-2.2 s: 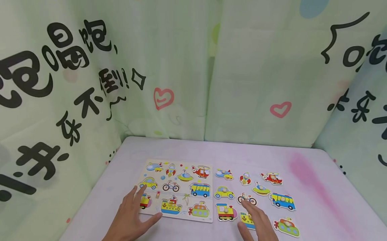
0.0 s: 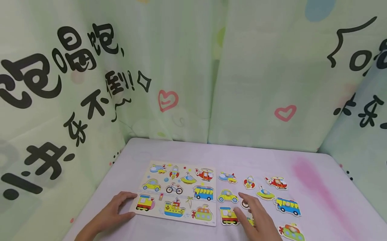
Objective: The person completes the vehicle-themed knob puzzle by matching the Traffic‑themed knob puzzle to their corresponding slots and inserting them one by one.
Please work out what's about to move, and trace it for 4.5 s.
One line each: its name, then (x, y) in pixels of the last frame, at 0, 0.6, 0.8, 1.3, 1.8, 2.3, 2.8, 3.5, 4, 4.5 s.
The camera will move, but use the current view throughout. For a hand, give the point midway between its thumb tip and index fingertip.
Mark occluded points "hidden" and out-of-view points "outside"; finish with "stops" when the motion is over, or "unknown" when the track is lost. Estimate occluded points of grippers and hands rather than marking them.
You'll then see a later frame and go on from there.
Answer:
blue airplane puzzle piece: (227, 178) (227, 178) (227, 178) (227, 178) (225, 177) (225, 177) (225, 176) (200, 175) (174, 172) (165, 172)
right hand: (238, 198) (235, 184) (234, 181) (233, 178) (230, 175) (231, 175) (233, 173) (207, 174) (183, 172) (174, 172)

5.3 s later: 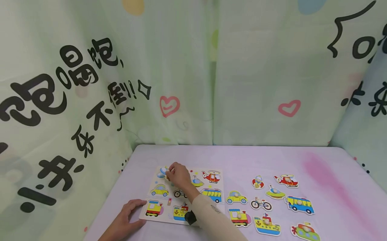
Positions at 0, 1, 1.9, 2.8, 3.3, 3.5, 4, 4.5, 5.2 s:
right hand: (175, 170) (170, 170) (170, 170) (176, 169) (180, 172) (184, 174) (197, 177) (201, 185) (220, 184)

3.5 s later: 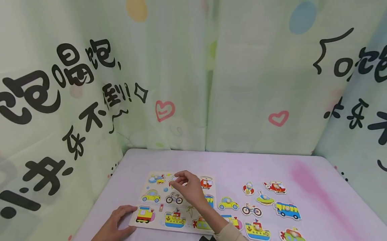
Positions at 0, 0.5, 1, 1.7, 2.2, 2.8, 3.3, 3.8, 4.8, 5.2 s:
right hand: (178, 178) (191, 181) (195, 189) (213, 189) (231, 186) (245, 184) (251, 186) stops

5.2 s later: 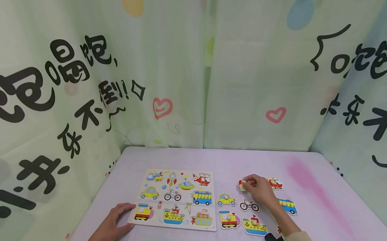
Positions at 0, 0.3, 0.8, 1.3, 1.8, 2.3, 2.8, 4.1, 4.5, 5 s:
red-finned rocket puzzle piece: (242, 184) (240, 185) (231, 187) (219, 189) (207, 189) (198, 190) (190, 190) (175, 188) (173, 186) (172, 183)
right hand: (248, 181) (244, 182) (235, 184) (223, 186) (212, 185) (204, 186) (195, 187) (182, 184) (179, 183) (177, 180)

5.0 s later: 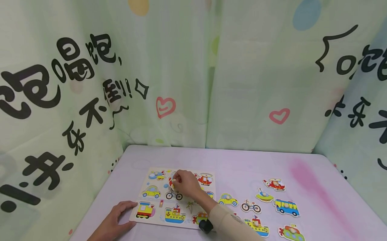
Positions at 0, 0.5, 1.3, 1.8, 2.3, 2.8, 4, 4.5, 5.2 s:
right hand: (179, 179) (179, 176) (179, 176) (178, 175) (179, 180) (188, 179) (222, 180) (237, 183) (258, 187)

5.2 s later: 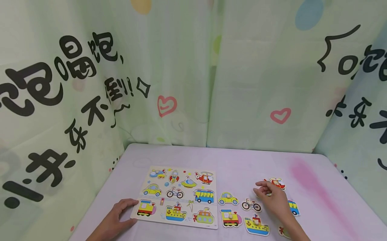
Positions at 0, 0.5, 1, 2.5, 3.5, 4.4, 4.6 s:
yellow and blue UFO puzzle piece: (264, 194) (264, 194) (263, 195) (254, 192) (224, 187) (203, 184) (199, 183)
right hand: (259, 186) (265, 187) (266, 192) (257, 188) (227, 183) (208, 181) (203, 180)

